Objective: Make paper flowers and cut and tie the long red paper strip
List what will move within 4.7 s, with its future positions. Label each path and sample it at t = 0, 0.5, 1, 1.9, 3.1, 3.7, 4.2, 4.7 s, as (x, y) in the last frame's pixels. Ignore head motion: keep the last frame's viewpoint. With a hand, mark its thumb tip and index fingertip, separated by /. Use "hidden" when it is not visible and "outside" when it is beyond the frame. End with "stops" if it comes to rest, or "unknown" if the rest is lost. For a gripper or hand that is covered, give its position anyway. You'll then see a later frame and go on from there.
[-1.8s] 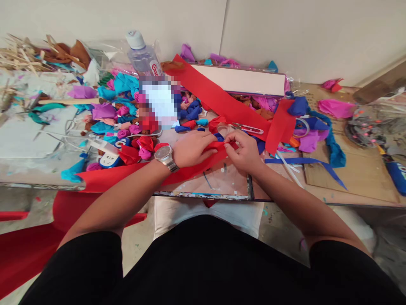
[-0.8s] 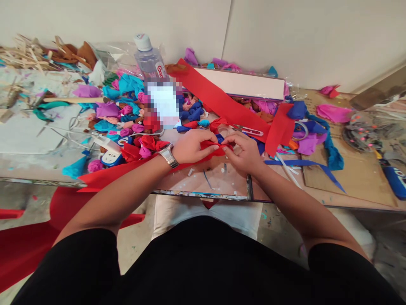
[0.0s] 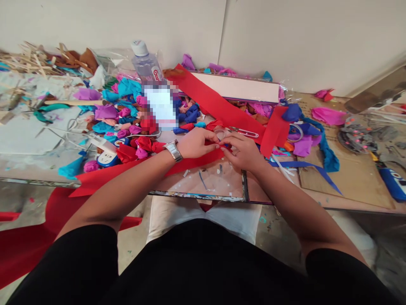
long red paper strip: (180, 166) (183, 168) (138, 163) (136, 163) (177, 170) (176, 167) stops

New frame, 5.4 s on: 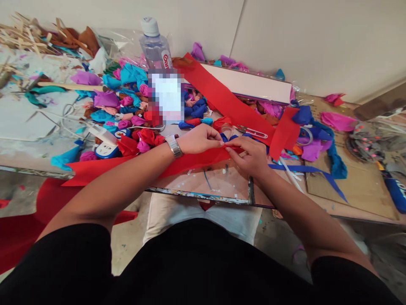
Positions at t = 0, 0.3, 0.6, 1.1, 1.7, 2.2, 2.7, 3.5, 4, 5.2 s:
long red paper strip: (180, 164) (180, 164) (180, 167) (182, 167) (182, 168) (182, 166) (182, 168) (181, 169) (137, 159) (139, 158)

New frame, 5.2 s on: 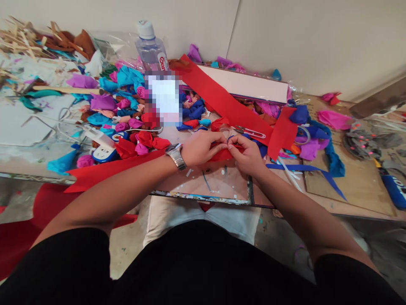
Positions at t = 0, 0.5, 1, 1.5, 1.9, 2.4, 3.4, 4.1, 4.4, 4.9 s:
long red paper strip: (136, 161) (183, 169) (179, 165) (179, 163) (178, 165) stops
left hand: (228, 146)/(226, 147) (226, 148)/(222, 150) (216, 141)/(218, 142) (210, 135)/(215, 138) (221, 139)/(216, 145) (222, 146)/(220, 148) (212, 145)/(219, 149) (220, 145)/(215, 150) (221, 146)/(219, 150) (222, 145)/(220, 149)

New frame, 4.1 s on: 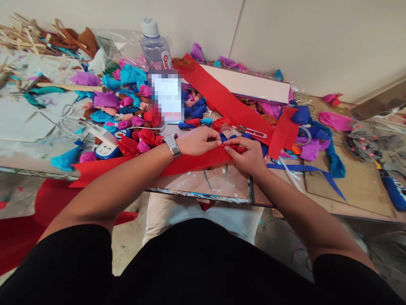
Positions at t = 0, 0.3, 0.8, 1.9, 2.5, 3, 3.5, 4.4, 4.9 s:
left hand: (222, 144)/(216, 149) (222, 145)/(220, 149) (223, 144)/(221, 148) (226, 144)/(224, 147) (223, 147)/(222, 148) (220, 151)/(218, 152) (223, 150)/(221, 152) (215, 150)/(214, 151) (214, 151)/(213, 157)

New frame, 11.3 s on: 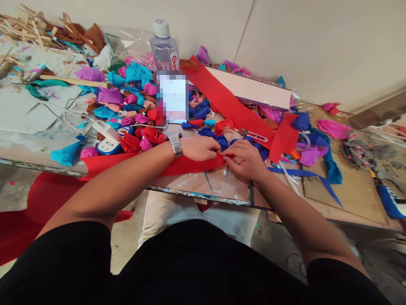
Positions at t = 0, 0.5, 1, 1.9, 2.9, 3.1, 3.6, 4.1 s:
right hand: (225, 157)/(220, 157) (224, 155)/(223, 155) (224, 153)/(224, 153) (227, 152)/(226, 153) (226, 154)/(226, 155) stops

